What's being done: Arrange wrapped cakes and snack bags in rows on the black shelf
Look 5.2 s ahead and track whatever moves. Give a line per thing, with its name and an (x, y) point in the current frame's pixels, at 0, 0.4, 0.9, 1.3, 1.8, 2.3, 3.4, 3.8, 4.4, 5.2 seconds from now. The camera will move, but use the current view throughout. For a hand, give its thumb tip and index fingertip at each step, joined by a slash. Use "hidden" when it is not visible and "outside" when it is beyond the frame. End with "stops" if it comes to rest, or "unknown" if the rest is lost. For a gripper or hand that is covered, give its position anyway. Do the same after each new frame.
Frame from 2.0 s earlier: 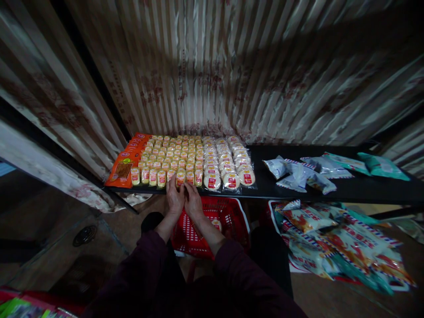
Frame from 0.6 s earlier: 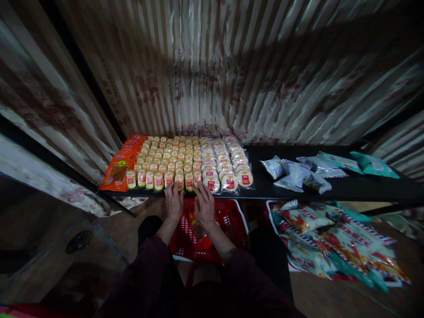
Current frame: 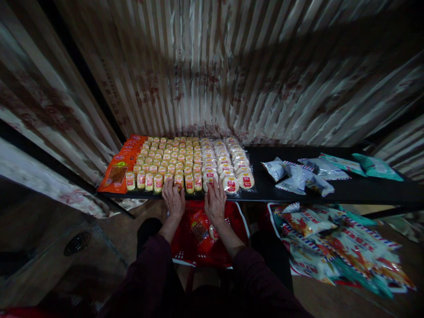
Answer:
left hand: (182, 189)/(180, 185) (187, 191)/(181, 179) (191, 191)/(182, 178) (189, 190)/(183, 177) (189, 189)/(183, 177) (189, 189)/(183, 177) (188, 189)/(181, 177) (187, 191)/(181, 179) (184, 192)/(181, 179) (183, 183)/(180, 173)

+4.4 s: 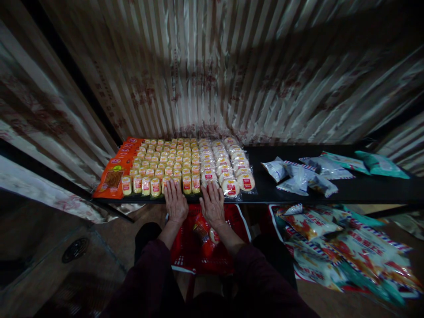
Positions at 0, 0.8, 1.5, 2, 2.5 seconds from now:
left hand: (182, 196)/(178, 182) (180, 186)/(177, 176) (185, 190)/(177, 178) stops
right hand: (202, 199)/(202, 186) (202, 198)/(201, 186) (192, 197)/(190, 184) (189, 195)/(187, 182) (189, 194)/(187, 183)

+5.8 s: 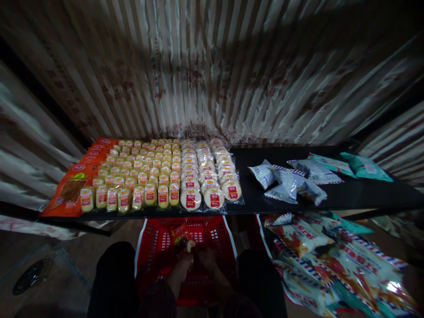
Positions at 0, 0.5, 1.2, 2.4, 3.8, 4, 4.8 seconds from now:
left hand: (197, 252)/(198, 252) (193, 244)/(193, 243) (190, 248)/(190, 240) (191, 250)/(187, 239) (191, 244)/(191, 246) unknown
right hand: (192, 247)/(191, 249) (195, 246)/(196, 247) (202, 250)/(206, 240) (202, 249)/(204, 241) (195, 259)/(190, 245) (200, 255)/(196, 241) (198, 256)/(194, 244)

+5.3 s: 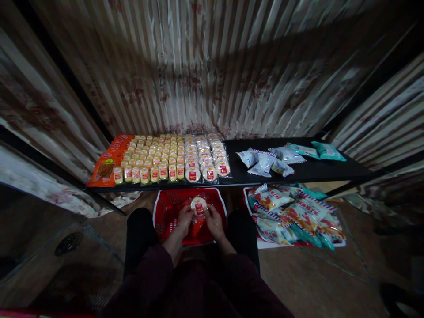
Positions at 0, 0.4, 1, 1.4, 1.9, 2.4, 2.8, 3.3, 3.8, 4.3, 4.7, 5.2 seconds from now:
round white wrapped cake with red label: (199, 207) (198, 201) (197, 193) (196, 189) (195, 180) (194, 176) (195, 175) stops
left hand: (197, 209)/(196, 208) (195, 203)/(194, 200) (191, 194)/(192, 189) (190, 191)/(187, 184) (189, 185)/(188, 176) (190, 185)/(190, 173) (193, 185)/(195, 177) (195, 183)/(195, 176) (196, 182)/(196, 175) stops
right hand: (205, 207)/(204, 205) (203, 204)/(202, 203) (203, 196)/(201, 195) (202, 192)/(200, 191) (201, 184)/(199, 184) (199, 181)/(199, 181) (200, 182)/(200, 179) (203, 182)/(204, 178) (208, 177)/(206, 170) (209, 178)/(205, 168) (207, 177)/(209, 167) (206, 173)/(210, 163)

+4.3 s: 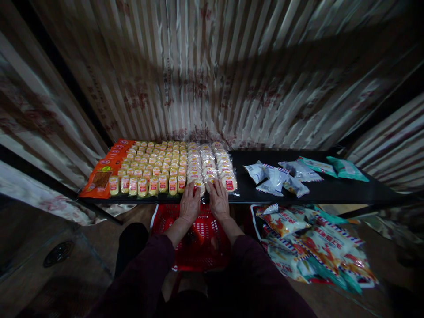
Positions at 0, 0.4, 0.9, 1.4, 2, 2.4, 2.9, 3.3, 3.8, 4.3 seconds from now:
right hand: (213, 194)/(209, 182) (210, 193)/(212, 181) (209, 188)/(214, 177) stops

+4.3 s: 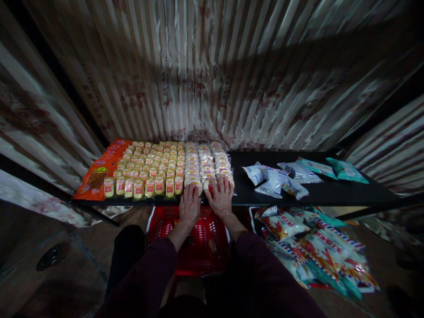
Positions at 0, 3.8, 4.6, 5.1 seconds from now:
round white wrapped cake with red label: (213, 245) (191, 233) (186, 236) (189, 237)
left hand: (198, 199)/(197, 187) (185, 227)/(186, 227) (185, 236)/(189, 240) (182, 233)/(183, 233)
right hand: (207, 191)/(211, 178) (198, 227)/(201, 222) (190, 240)/(189, 231) (193, 237)/(193, 234)

